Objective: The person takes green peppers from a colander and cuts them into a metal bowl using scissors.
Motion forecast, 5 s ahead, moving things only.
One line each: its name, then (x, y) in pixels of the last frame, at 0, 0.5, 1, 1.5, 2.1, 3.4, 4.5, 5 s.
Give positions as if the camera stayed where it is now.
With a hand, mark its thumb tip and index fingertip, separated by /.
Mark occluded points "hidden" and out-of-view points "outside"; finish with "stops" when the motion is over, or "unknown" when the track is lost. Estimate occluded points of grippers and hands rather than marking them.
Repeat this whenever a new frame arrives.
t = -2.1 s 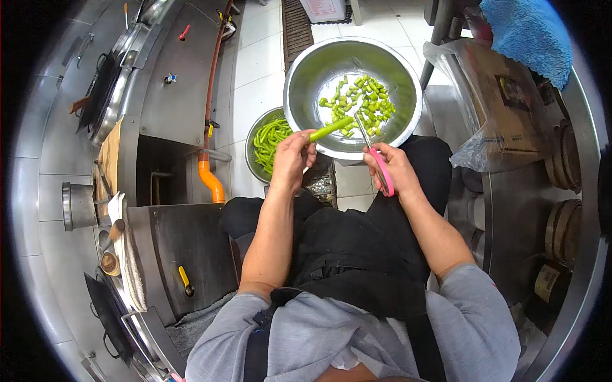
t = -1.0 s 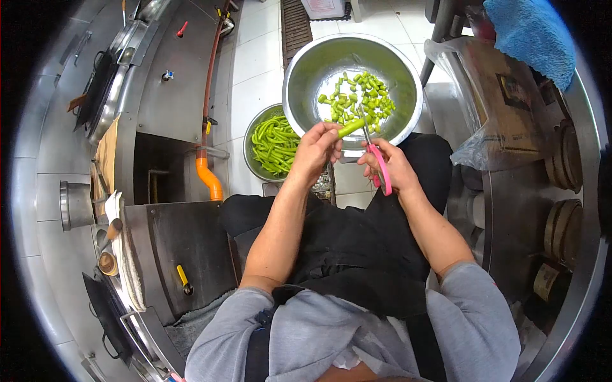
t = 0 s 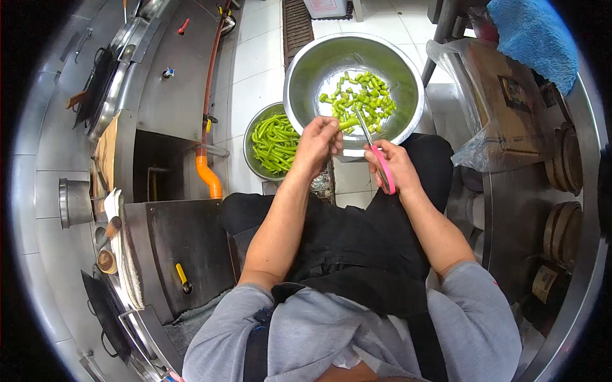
pink-handled scissors: (373, 147) (371, 148) (367, 151) (372, 150) (379, 142) (372, 123) (369, 150) (373, 149)
long curved green pepper: hidden hidden hidden hidden hidden hidden (327, 114) (341, 134)
left hand: (336, 123)/(338, 124) (345, 125)/(347, 129) (332, 119)/(332, 115) (351, 127)/(349, 125) (272, 105)/(268, 98) (296, 147)/(300, 153) (320, 135)/(322, 131) (334, 148)/(336, 146)
right hand: (364, 156)/(364, 152) (363, 157)/(362, 148) (359, 160)/(360, 152) (362, 157)/(362, 155) (371, 148)/(370, 142) (369, 127)/(374, 124) (359, 164)/(360, 148) (363, 153)/(363, 152)

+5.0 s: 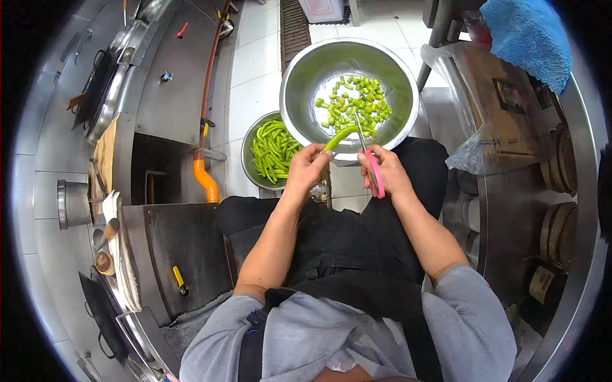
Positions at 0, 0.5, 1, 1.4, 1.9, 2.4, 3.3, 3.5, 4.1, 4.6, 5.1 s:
long curved green pepper: (336, 138) (326, 133) (337, 140) (326, 135) (339, 142) (326, 126) (324, 126) (345, 141) (322, 122) (339, 140) (336, 132)
left hand: (329, 152)/(331, 150) (320, 149)/(317, 146) (331, 155)/(329, 151) (321, 150)/(318, 148) (332, 153)/(331, 152) (318, 139)/(319, 136) (319, 134)/(320, 130) (339, 148)/(340, 143) (321, 134)/(319, 123) (340, 150)/(341, 138) (337, 140)/(332, 132)
right hand: (358, 157)/(358, 156) (357, 159)/(357, 154) (361, 156)/(360, 154) (360, 158)/(360, 156) (358, 159)/(358, 159) (354, 164)/(354, 160) (351, 169)/(352, 162) (354, 165)/(355, 157) (352, 168)/(353, 162) (354, 164)/(357, 160) (351, 170)/(351, 161)

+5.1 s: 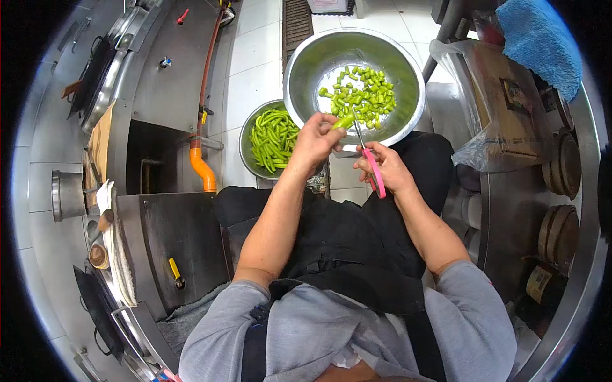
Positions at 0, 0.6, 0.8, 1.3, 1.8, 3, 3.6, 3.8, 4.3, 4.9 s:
pink-handled scissors: (365, 150) (368, 151) (365, 150) (370, 148) (368, 149) (371, 147) (368, 151) (369, 146) (375, 138) (367, 121)
long curved green pepper: (342, 122) (336, 119) (338, 115) (349, 125) (354, 126) (358, 124) (346, 121) hidden hidden hidden
left hand: (344, 130)/(339, 122) (334, 126)/(331, 121) (333, 121)/(328, 117) (345, 132)/(343, 124) (348, 130)/(345, 124) (355, 132)/(351, 126) (342, 127)/(337, 118) (320, 103)/(315, 89) (263, 127)/(259, 123) (289, 162)/(286, 161)
right hand: (357, 161)/(356, 152) (359, 157)/(360, 156) (357, 161)/(358, 153) (363, 152)/(363, 152) (359, 157)/(359, 150) (361, 157)/(361, 146) (359, 158)/(360, 158) (359, 156)/(361, 150) (368, 147)/(367, 138) (360, 130)/(370, 122)

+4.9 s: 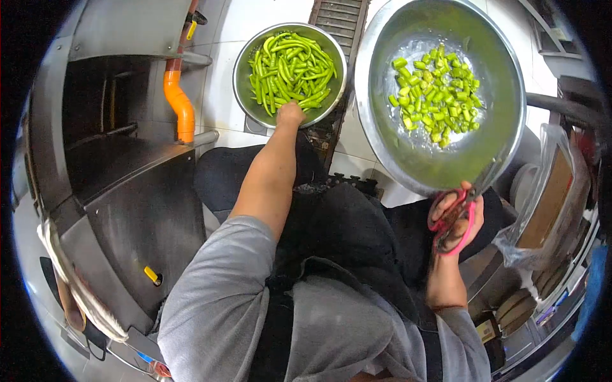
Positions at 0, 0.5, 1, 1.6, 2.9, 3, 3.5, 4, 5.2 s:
pink-handled scissors: (469, 196) (472, 193) (463, 232) (455, 215) (446, 219) (447, 219) (443, 218) stops
curled green pepper: hidden hidden (235, 107) (324, 176) (440, 214) (440, 211) (450, 213) (447, 199) (433, 165)
left hand: (298, 112)/(293, 108) (306, 98)/(308, 96) (247, 111)/(233, 105) (296, 176)/(288, 154) (439, 210)/(443, 181) (440, 208)/(441, 179) (445, 214)/(454, 188) (440, 200)/(440, 172) (422, 173)/(424, 150)
right hand: (464, 227)/(462, 178) (466, 226)/(469, 181) (461, 245)/(464, 208) (438, 223)/(447, 196) (433, 235)/(430, 213) (437, 233)/(436, 211) (434, 230)/(431, 212) (424, 232)/(426, 209) (431, 228)/(427, 212)

